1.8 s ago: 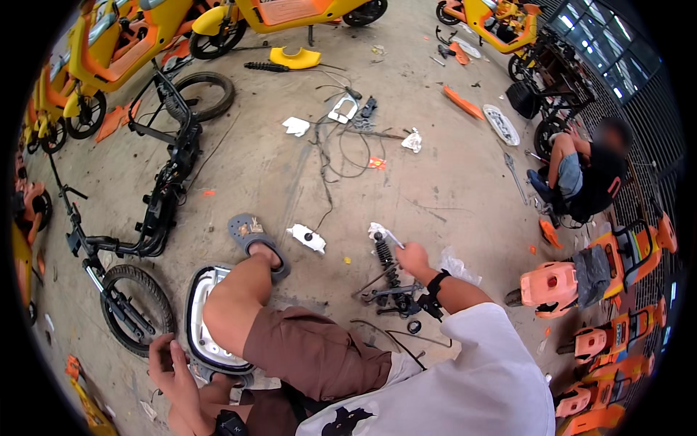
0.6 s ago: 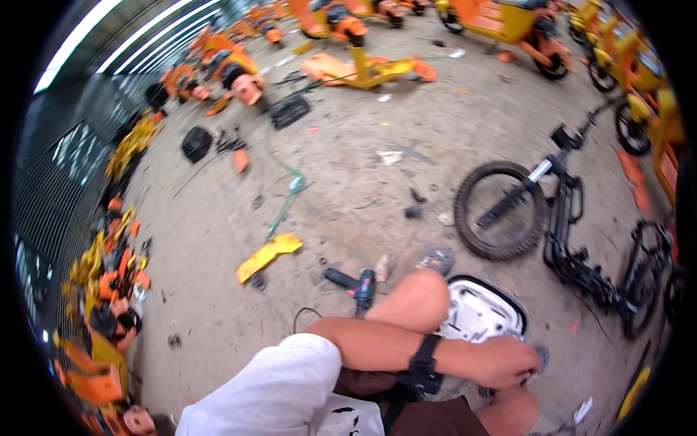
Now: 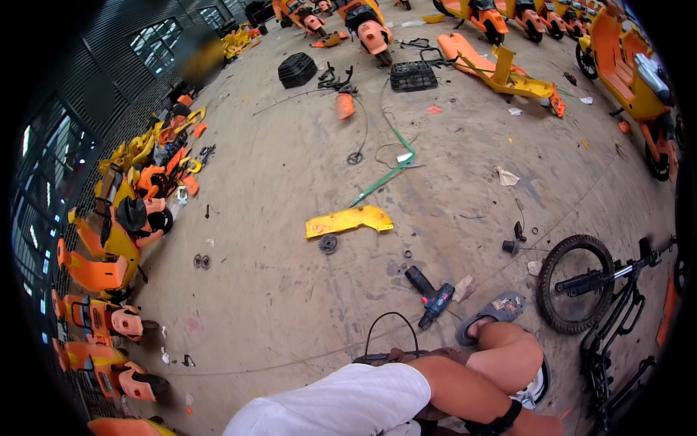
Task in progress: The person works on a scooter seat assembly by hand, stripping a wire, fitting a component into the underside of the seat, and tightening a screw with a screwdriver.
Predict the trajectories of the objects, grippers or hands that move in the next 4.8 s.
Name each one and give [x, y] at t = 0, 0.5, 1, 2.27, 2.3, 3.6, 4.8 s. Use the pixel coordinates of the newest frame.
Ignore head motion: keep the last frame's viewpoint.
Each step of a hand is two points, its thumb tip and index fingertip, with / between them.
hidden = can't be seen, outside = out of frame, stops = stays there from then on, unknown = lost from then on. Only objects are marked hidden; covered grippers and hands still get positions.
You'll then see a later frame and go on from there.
black and white oval lamp unit: hidden hidden [572, 410] [577, 385] [581, 381] [563, 410] hidden
black wiring harness: hidden hidden outside [570, 425] [570, 421] [566, 419] [559, 435]
left hand: outside outside [554, 425]/[559, 424] [608, 374]/[607, 373] [608, 374]/[607, 372] [585, 401]/[578, 398] [582, 415]/[574, 409]

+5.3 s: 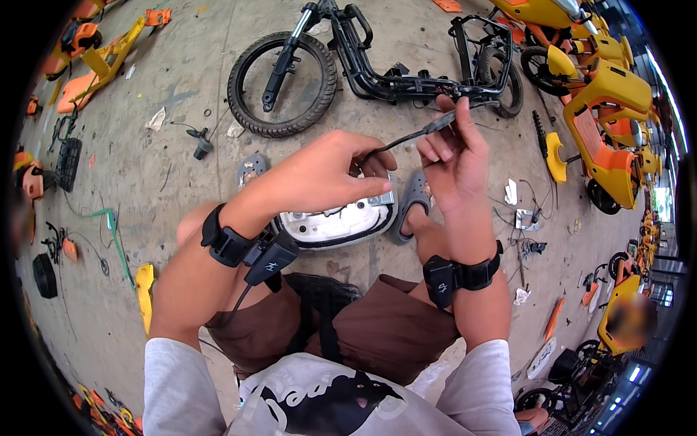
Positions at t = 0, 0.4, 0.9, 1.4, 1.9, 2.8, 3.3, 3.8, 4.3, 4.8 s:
black and white oval lamp unit: [375, 171] [376, 185] [386, 162] [422, 137] [570, 241] hidden hidden [440, 317] [454, 328] [454, 328]
black wiring harness: [479, 107] [449, 105] [505, 300] stops
silver T-handle wrench: hidden hidden hidden hidden hidden hidden hidden [419, 328] [407, 320] [403, 316]
left hand: [389, 185]/[385, 171] [387, 143]/[387, 151] [358, 109]/[368, 122] [385, 91]/[397, 115] [454, 155]/[449, 160] [452, 173]/[453, 175] [446, 182]/[446, 180] [427, 174]/[425, 172] [397, 167]/[394, 165] [394, 161]/[389, 159]
right hand: [467, 101]/[437, 100] [468, 102]/[443, 100] [425, 126]/[399, 139] [464, 134]/[451, 133] [579, 237]/[574, 229] [631, 314]/[633, 298] [464, 300]/[466, 300] [442, 320]/[448, 321] [421, 345]/[431, 344] [410, 344]/[411, 347]

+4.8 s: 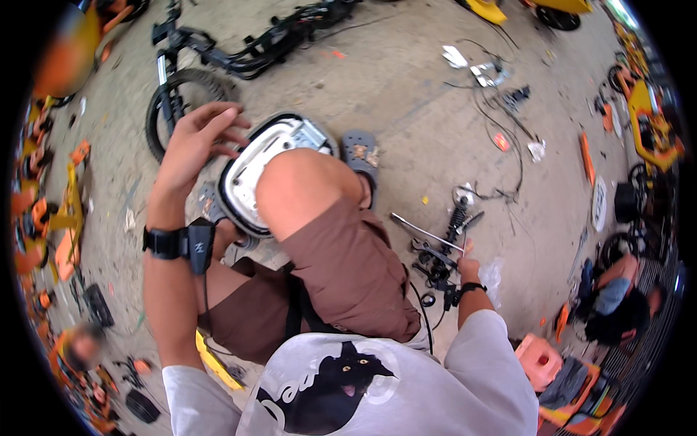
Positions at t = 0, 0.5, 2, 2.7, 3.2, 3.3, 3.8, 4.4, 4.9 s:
silver T-handle wrench: [429, 234] [485, 233] [182, 123] [195, 131] [198, 155] [204, 150] [199, 161] [199, 160] [209, 149]
left hand: [222, 114]/[232, 114] [210, 117]/[224, 114] [146, 158]/[128, 142] unknown
right hand: [450, 257]/[455, 259] [475, 255]/[480, 246] [180, 139]/[199, 145] [198, 131]/[222, 123] [197, 149]/[219, 139] [196, 150]/[217, 142] [195, 159]/[217, 150] [194, 157]/[214, 147] [199, 148]/[219, 139]

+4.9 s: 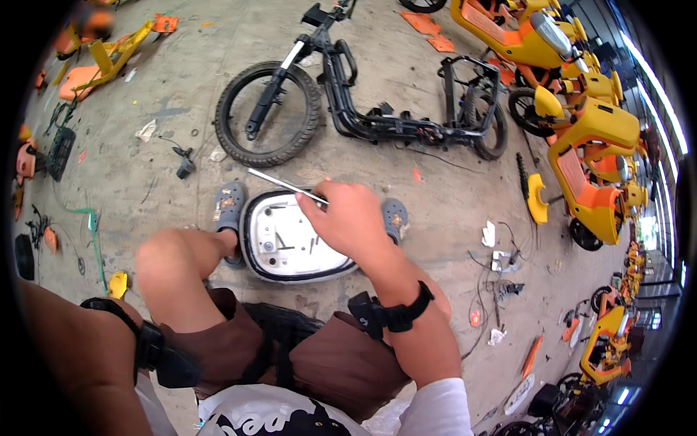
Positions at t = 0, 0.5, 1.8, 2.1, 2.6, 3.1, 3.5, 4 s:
silver T-handle wrench: [296, 190] [308, 196] [307, 209] [306, 213] [302, 216] [305, 211] stops
left hand: outside [299, 172]/[303, 160] [284, 226]/[286, 211] [282, 229]/[283, 217] [287, 226]/[278, 217] [289, 235]/[275, 227] stops
right hand: [303, 197]/[319, 200] [303, 201]/[316, 204] [314, 214]/[318, 209] [315, 218]/[317, 213] [318, 223]/[319, 213] [317, 216]/[322, 200] stops

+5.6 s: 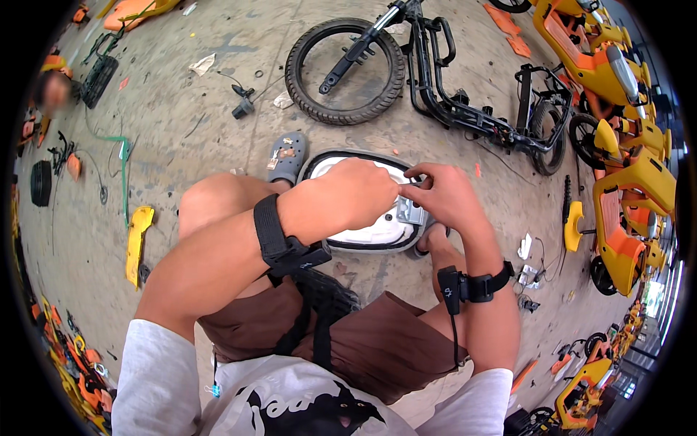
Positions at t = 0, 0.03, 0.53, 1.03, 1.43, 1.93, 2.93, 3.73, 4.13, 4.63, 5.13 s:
silver T-handle wrench: [405, 185] [406, 186] [405, 183] [404, 183] [404, 183] [404, 183] [390, 183] [392, 183] [395, 180] [414, 175] [413, 178]
left hand: [380, 209]/[366, 199] [380, 209]/[366, 199] [379, 210]/[365, 198] [378, 209]/[366, 197] [378, 209]/[368, 195] [375, 207]/[372, 191] [367, 199]/[360, 191] [372, 191]/[382, 188] [370, 199]/[371, 189] [368, 187]/[359, 188] [359, 200]/[355, 191]
right hand: [401, 191]/[410, 180] [401, 191]/[410, 180] [401, 191]/[410, 179] [400, 189]/[409, 177] [401, 189]/[411, 177] [401, 189]/[411, 177] [400, 190]/[409, 184] [400, 181]/[410, 189] [399, 180]/[413, 188] [375, 170]/[387, 161] [368, 177]/[391, 157]

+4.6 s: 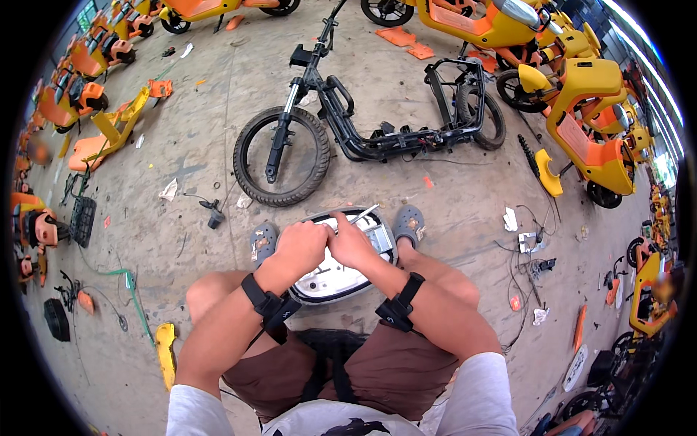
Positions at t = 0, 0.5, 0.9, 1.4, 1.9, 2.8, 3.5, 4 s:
silver T-handle wrench: [355, 218] [355, 220] [354, 213] [358, 216] [373, 201] [352, 210] [350, 204] [327, 217]
left hand: [321, 243]/[315, 247] [317, 256]/[313, 250] [313, 240]/[307, 228] [317, 246]/[314, 234] [337, 240]/[339, 233] [312, 249]/[311, 244] [322, 244]/[318, 234] [303, 239]/[304, 223]
right hand: [324, 228]/[333, 216] [321, 236]/[335, 213] [322, 226]/[331, 206] [322, 234]/[344, 197] [338, 211]/[338, 196] [332, 220]/[333, 204] [326, 236]/[325, 212] [337, 215]/[361, 216]

